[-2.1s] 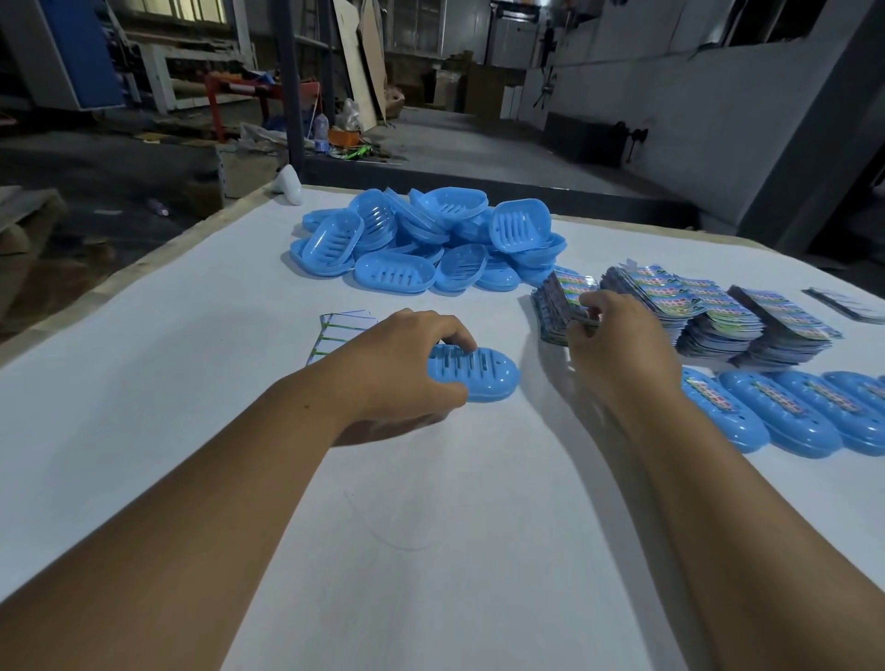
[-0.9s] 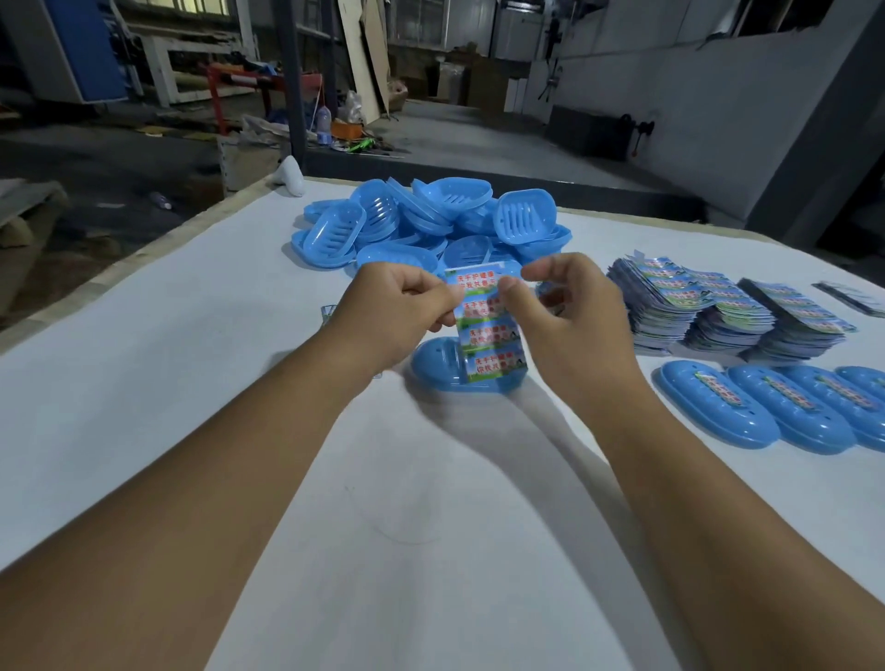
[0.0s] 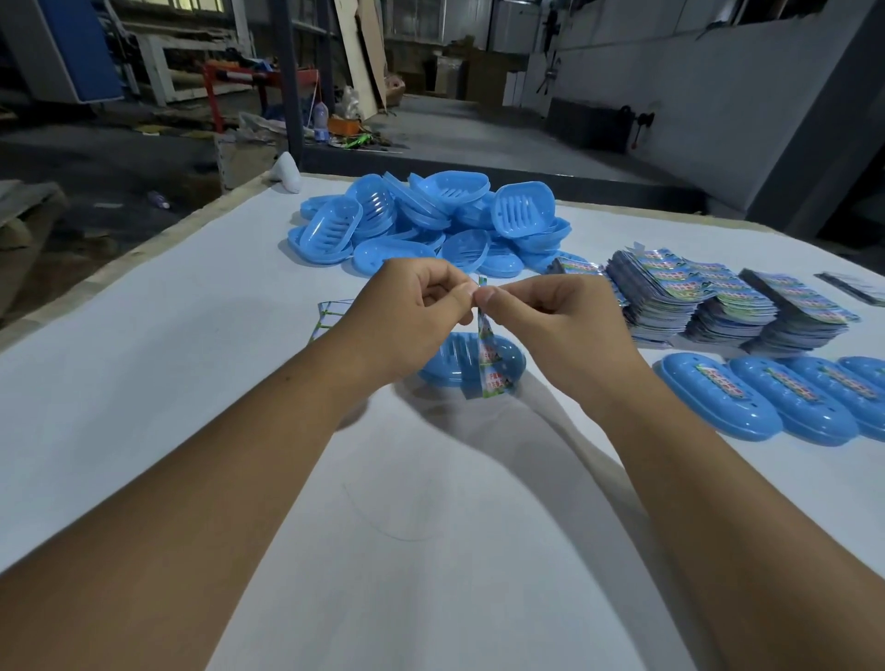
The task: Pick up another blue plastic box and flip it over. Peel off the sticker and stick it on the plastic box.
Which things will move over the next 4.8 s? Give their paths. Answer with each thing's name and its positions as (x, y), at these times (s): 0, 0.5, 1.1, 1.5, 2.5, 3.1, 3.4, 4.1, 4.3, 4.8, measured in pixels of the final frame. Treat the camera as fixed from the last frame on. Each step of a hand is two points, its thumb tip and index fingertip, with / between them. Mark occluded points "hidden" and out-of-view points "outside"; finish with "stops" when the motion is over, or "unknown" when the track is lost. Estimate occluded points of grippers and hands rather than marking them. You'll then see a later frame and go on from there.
colorful sticker sheet: (489, 339) (468, 340) (352, 355) (356, 367) stops
small colorful sticker: (483, 293) (491, 291) (508, 274) (487, 298) (478, 305) (469, 335) (468, 342) stops
small colorful sticker: (481, 316) (471, 323) (363, 346) hidden hidden hidden hidden hidden hidden hidden
small colorful sticker: (482, 345) (468, 352) (351, 363) stops
left hand: (470, 284)/(479, 301) (436, 287)/(432, 313) (324, 297)/(312, 322) (435, 291)/(420, 310) (457, 296)/(447, 315) (458, 321)/(431, 344) (458, 327)/(434, 348) (458, 333)/(432, 354) (460, 333)/(431, 353) (464, 330)/(433, 342)
right hand: (476, 283)/(475, 304) (500, 291)/(501, 305) (524, 274)/(520, 285) (498, 293)/(502, 316) (497, 297)/(501, 316) (478, 324)/(503, 349) (477, 330)/(503, 348) (474, 335)/(502, 350) stops

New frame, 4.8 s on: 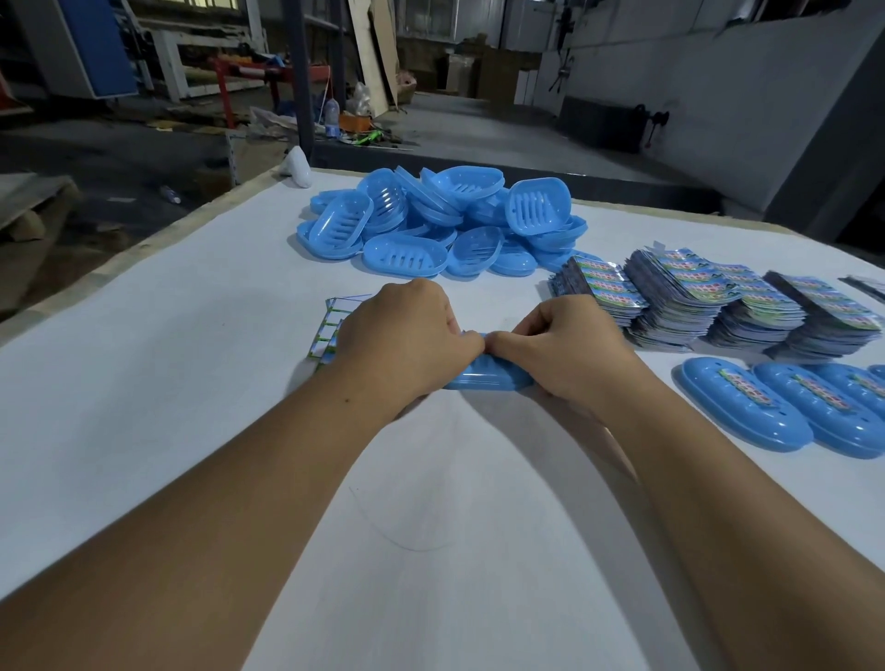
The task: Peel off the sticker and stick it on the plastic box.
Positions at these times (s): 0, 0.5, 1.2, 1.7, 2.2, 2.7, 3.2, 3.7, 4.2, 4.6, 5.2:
blue plastic soap box: (485, 367) (476, 359) (672, 384) (726, 387) (730, 402) stops
blue plastic soap box: (405, 255) (405, 255) (405, 255) (405, 255) (405, 255) (405, 255) (403, 254) (420, 256) (466, 330) (477, 349) (476, 353)
colorful sticker sheet: (365, 365) (365, 365) (365, 365) (365, 365) (365, 365) (365, 365) (365, 365) (365, 365) (364, 363) (363, 361) (360, 342)
small colorful sticker: (480, 344) (476, 344) (671, 377) (702, 383) (733, 389) stops
left hand: (477, 329)/(445, 340) (434, 278)/(414, 297) (456, 286)/(431, 294) (451, 289)/(427, 286) (445, 299)/(425, 311) (363, 288)/(351, 290) (374, 265)/(384, 248) (412, 243)/(413, 244) (445, 271)/(465, 291) (397, 327)/(336, 304) (341, 321)/(335, 274)
right hand: (482, 336)/(517, 351) (470, 352)/(479, 302) (622, 387)/(674, 374) (689, 386)/(729, 356) (509, 340)/(522, 326) (493, 342)/(500, 336) (487, 329)/(490, 313) (498, 316)/(500, 295) (465, 361)/(474, 280) (478, 360)/(499, 330) (471, 348)/(490, 293)

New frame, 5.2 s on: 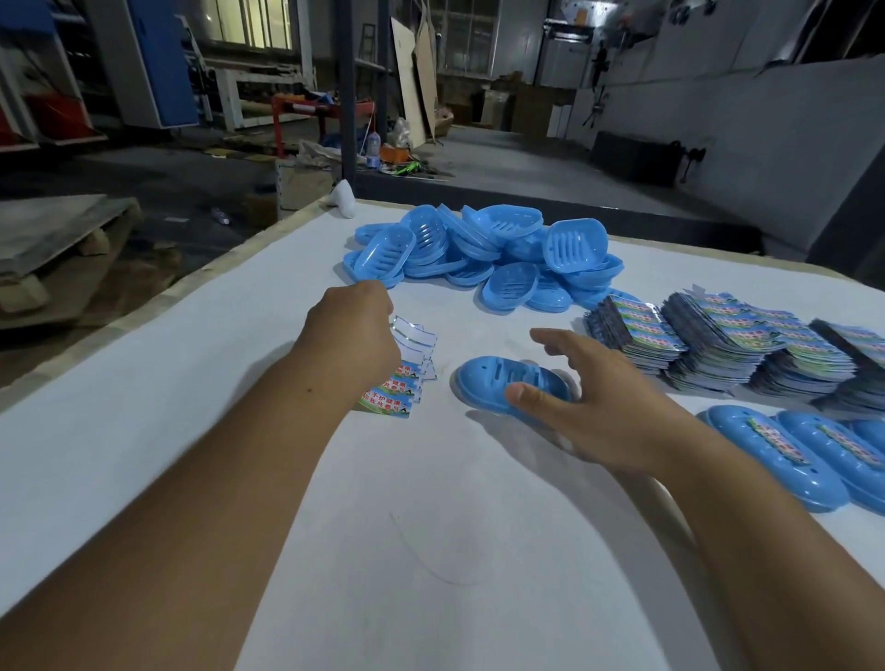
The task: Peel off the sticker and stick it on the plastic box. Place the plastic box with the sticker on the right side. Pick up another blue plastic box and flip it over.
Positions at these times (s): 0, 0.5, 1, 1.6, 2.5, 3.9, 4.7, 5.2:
colorful sticker sheet: (401, 371) (425, 329) (513, 344) (527, 358) (460, 358) (394, 348) stops
small colorful sticker: (408, 369) (437, 321) (508, 327) (518, 336) (539, 345) (521, 337) (519, 360) (515, 369)
small colorful sticker: (397, 386) (425, 344) (512, 355) (522, 371) (460, 364) hidden hidden hidden
left hand: (384, 351)/(381, 305) (432, 304)/(422, 270) (482, 307)/(475, 282) (509, 330)/(501, 291) (427, 325)/(435, 299) (534, 333)/(513, 351) (512, 343)/(487, 366) (504, 354)/(479, 372)
right hand: (512, 386)/(529, 330) (525, 347)/(534, 318) (537, 332)/(549, 309) (523, 332)/(531, 354) (539, 336)/(542, 365) (530, 329)/(525, 361) (533, 349)/(563, 385) (526, 365)/(553, 387)

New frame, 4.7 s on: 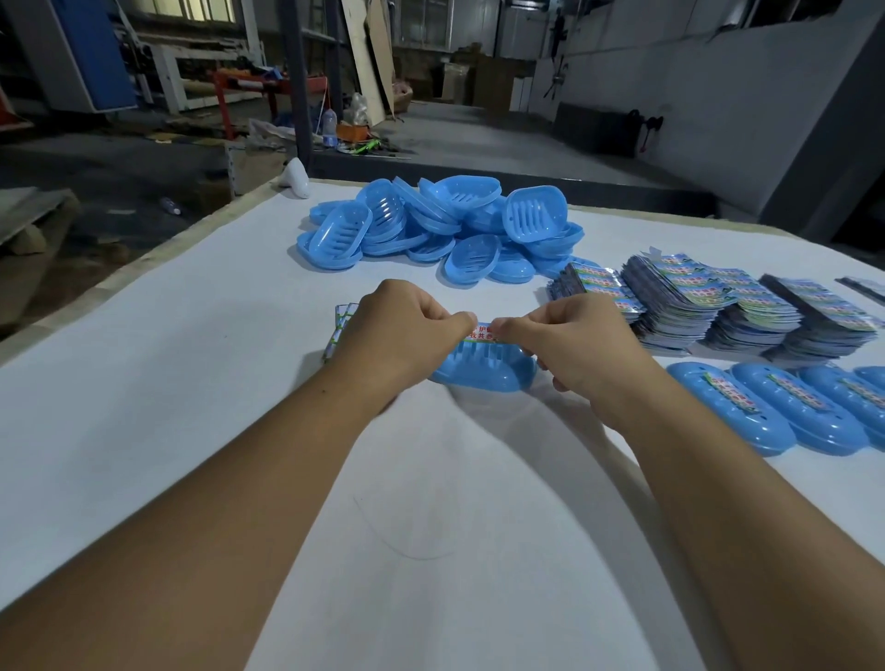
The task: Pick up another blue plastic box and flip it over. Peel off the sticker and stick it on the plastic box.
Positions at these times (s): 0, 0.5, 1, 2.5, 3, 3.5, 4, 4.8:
blue plastic soap box: (480, 362) (480, 365) (482, 365) (480, 365) (478, 360) (623, 366) (674, 389) (706, 400)
small colorful sticker: (481, 332) (479, 342) (479, 346) (474, 347) (475, 347) (623, 364) (653, 373) (701, 388)
left hand: (471, 315)/(448, 341) (464, 327)/(441, 347) (471, 327)/(446, 348) (466, 330)/(440, 322) (440, 292)/(432, 296) (452, 288)/(438, 281) (461, 293)/(444, 282) (443, 310)/(434, 320)
right hand: (492, 320)/(524, 354) (487, 336)/(514, 356) (483, 338)/(507, 360) (479, 339)/(515, 364) (457, 379)/(469, 315) (584, 370)/(621, 343) (639, 387)/(677, 359) (508, 350)/(528, 326)

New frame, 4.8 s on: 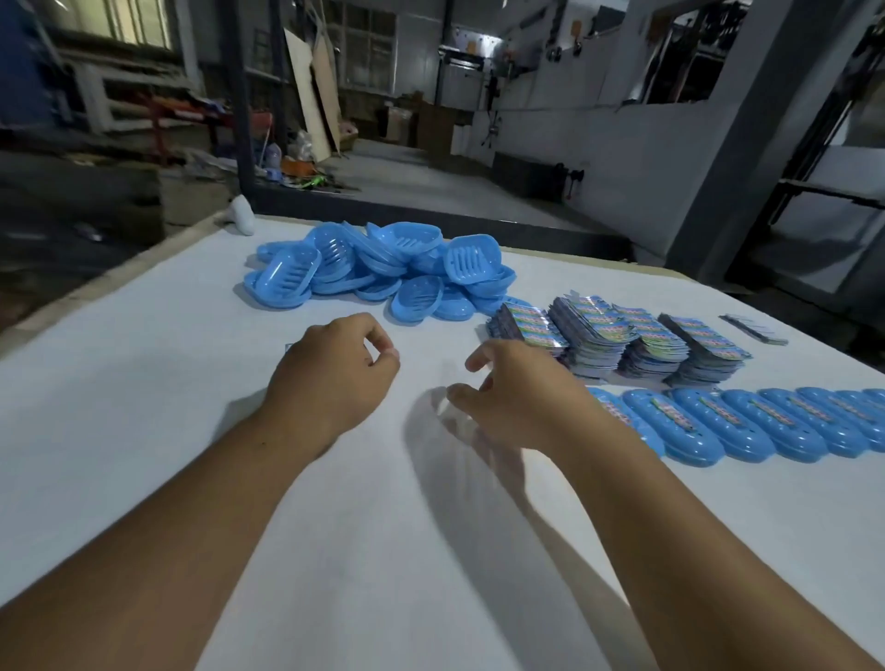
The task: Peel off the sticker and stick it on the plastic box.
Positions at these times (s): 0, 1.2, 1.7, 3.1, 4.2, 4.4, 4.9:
blue plastic soap box: (416, 299) (415, 307) (422, 354) (427, 397) stops
colorful sticker sheet: (294, 364) (294, 364) (294, 364) (306, 360) (425, 333) stops
left hand: (391, 348)/(382, 357) (413, 316)/(404, 316) (385, 315)/(398, 331) (294, 338)/(285, 330) (395, 337)/(401, 353) (411, 341)/(416, 355) (404, 340)/(408, 359)
right hand: (450, 384)/(468, 361) (456, 353)/(459, 343) (418, 391)/(427, 320) (420, 392)/(428, 346) (433, 349)/(457, 337) (422, 348)/(429, 360) (430, 337)/(428, 355)

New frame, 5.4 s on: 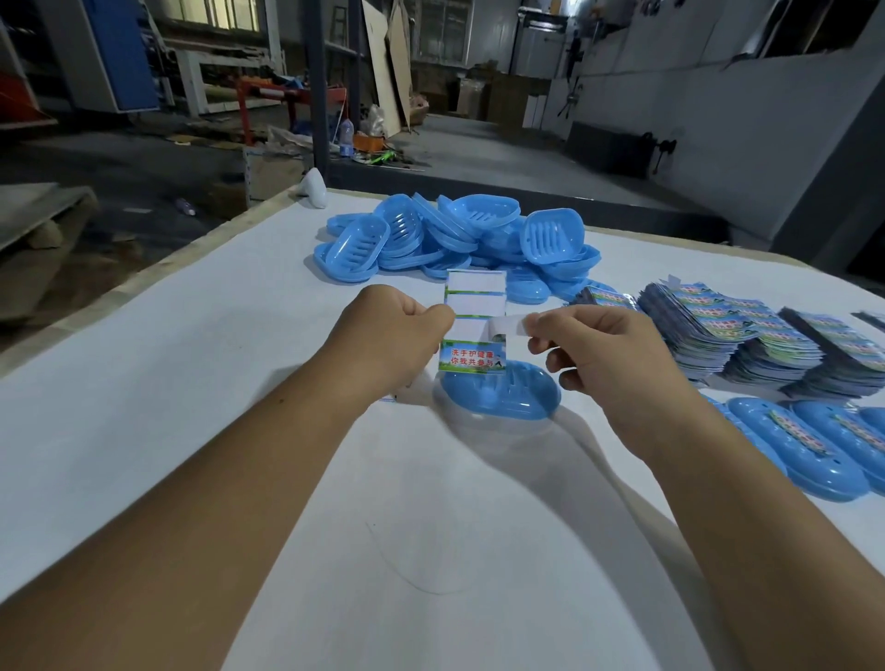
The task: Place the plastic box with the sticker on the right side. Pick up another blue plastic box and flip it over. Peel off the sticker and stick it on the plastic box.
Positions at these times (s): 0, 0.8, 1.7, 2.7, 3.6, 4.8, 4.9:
colorful sticker sheet: (474, 321) (387, 361) (365, 350) stops
small colorful sticker: (509, 327) (517, 320) (501, 329) (506, 332) (501, 369) stops
left hand: (435, 313)/(431, 352) (359, 324)/(333, 341) (496, 330)/(502, 331) (483, 319)/(475, 329) (495, 353)/(472, 368) (495, 353)/(468, 361) (497, 353)/(471, 358)
right hand: (524, 319)/(523, 340) (534, 318)/(532, 330) (502, 320)/(504, 335) (532, 331)/(537, 356) (510, 362)/(541, 388) (507, 363)/(531, 392) (510, 360)/(533, 390)

